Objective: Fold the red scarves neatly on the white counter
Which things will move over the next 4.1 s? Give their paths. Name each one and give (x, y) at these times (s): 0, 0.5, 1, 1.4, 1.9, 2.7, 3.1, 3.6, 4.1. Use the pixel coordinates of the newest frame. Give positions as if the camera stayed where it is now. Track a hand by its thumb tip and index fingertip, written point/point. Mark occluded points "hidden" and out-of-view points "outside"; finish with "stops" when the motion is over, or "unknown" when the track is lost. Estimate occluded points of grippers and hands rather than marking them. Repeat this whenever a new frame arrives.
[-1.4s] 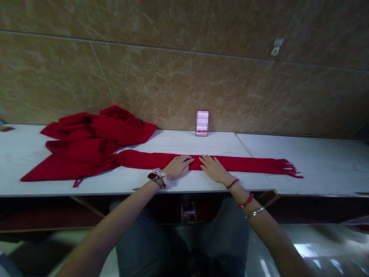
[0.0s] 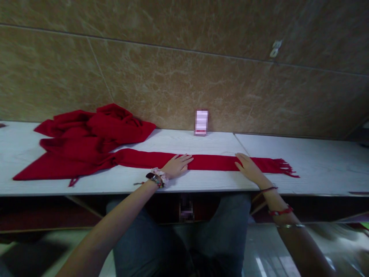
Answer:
right hand: (236, 163)/(234, 155) (252, 162)/(251, 158) (258, 158)/(259, 153) (228, 164)/(224, 158) (233, 161)/(232, 157) (225, 162)/(220, 157) (223, 160)/(219, 156) (221, 160)/(217, 156) (213, 166)/(208, 159)

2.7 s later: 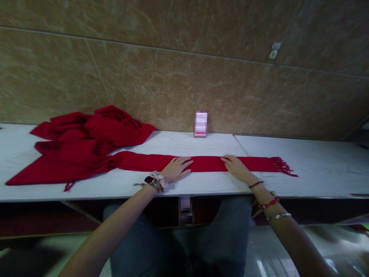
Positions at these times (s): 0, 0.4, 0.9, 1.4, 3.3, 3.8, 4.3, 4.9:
left hand: (191, 170)/(193, 162) (191, 170)/(193, 162) (190, 170)/(193, 163) (190, 170)/(193, 162) (189, 170)/(192, 161) (189, 170)/(192, 162) (188, 166)/(188, 157) (170, 166)/(170, 156)
right hand: (226, 164)/(220, 159) (223, 162)/(219, 158) (221, 162)/(217, 158) (213, 168)/(208, 162) (260, 164)/(256, 159) (207, 166)/(204, 157) (203, 166)/(201, 157) (213, 166)/(213, 157)

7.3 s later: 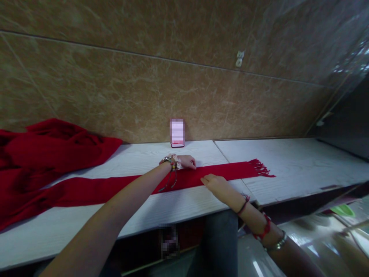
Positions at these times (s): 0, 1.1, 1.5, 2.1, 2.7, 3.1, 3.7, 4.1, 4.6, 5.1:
long red fringed scarf: (170, 182) (173, 181) (184, 180) (192, 179) (183, 179) (184, 171) (182, 175) (176, 172) (173, 175) (174, 176)
left hand: (194, 169)/(194, 169) (205, 166)/(207, 166) (216, 162)/(214, 161) (221, 161)/(219, 159) (217, 158)/(213, 161) (222, 143)/(226, 138) (221, 150)/(223, 145) (209, 147)/(207, 152) (203, 149)/(202, 151) (204, 156)/(202, 154)
right hand: (207, 185)/(202, 183) (215, 181)/(209, 178) (227, 178)/(221, 178) (224, 176)/(220, 177) (223, 172)/(217, 168) (230, 160)/(231, 143) (226, 148)/(225, 139) (233, 139)/(237, 132) (232, 154)/(234, 147) (231, 166)/(231, 165)

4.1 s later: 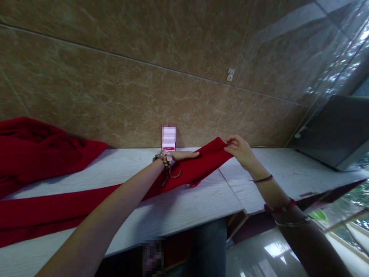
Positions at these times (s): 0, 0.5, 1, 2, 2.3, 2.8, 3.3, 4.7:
long red fringed scarf: (166, 182) (163, 184) (164, 186) (139, 191) (139, 191) (139, 191) (139, 191) (143, 181)
left hand: (201, 156)/(199, 161) (194, 158)/(193, 159) (195, 164)/(194, 162) (191, 188)/(197, 184) (185, 189)/(191, 181) (173, 176)/(176, 171) (175, 183)/(171, 171) (187, 180)/(190, 177)
right hand: (223, 149)/(227, 142) (222, 163)/(224, 156) (221, 175)/(222, 173) (207, 177)/(204, 169) (202, 179)/(199, 171) (207, 175)/(203, 170) (206, 175)/(202, 170) (199, 184)/(195, 174)

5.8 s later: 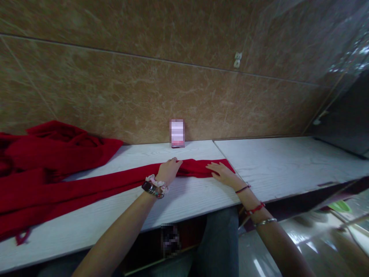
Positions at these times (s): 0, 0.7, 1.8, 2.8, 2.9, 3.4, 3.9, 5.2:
long red fringed scarf: (151, 172) (147, 173) (151, 176) (147, 176) (147, 176) (149, 177) (138, 180) (138, 180)
left hand: (174, 167)/(182, 164) (173, 176)/(188, 172) (192, 173)/(195, 169) (189, 168)/(192, 162) (194, 172)/(194, 163) (191, 171)/(194, 169) (191, 183)/(193, 171) (190, 180)/(194, 171)
right hand: (212, 173)/(204, 167) (213, 172)/(205, 168) (212, 171)/(209, 163) (204, 171)/(198, 165) (203, 169)/(199, 166) (204, 169)/(201, 167) (211, 177)/(200, 173) (205, 175)/(198, 170)

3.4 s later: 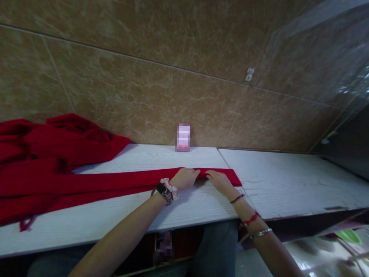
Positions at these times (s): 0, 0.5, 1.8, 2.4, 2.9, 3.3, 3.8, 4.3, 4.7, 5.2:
long red fringed scarf: (152, 178) (142, 180) (142, 180) (142, 180) (142, 180) (142, 180) (142, 180) (142, 180) (137, 182) (138, 182)
left hand: (194, 177)/(197, 176) (193, 190)/(196, 177) (192, 186)/(197, 177) (182, 179)/(183, 170) (182, 179)/(183, 170) (182, 180)/(183, 170) (183, 180)/(183, 170) (186, 182)/(189, 172) (187, 185)/(191, 178) (183, 181)/(187, 181)
right hand: (207, 176)/(204, 174) (213, 185)/(202, 180) (208, 183)/(201, 177) (215, 176)/(211, 169) (213, 170)/(212, 162) (200, 177)/(197, 169) (204, 175)/(200, 172) (204, 176)/(200, 173) (199, 182)/(195, 177) (202, 179)/(196, 178)

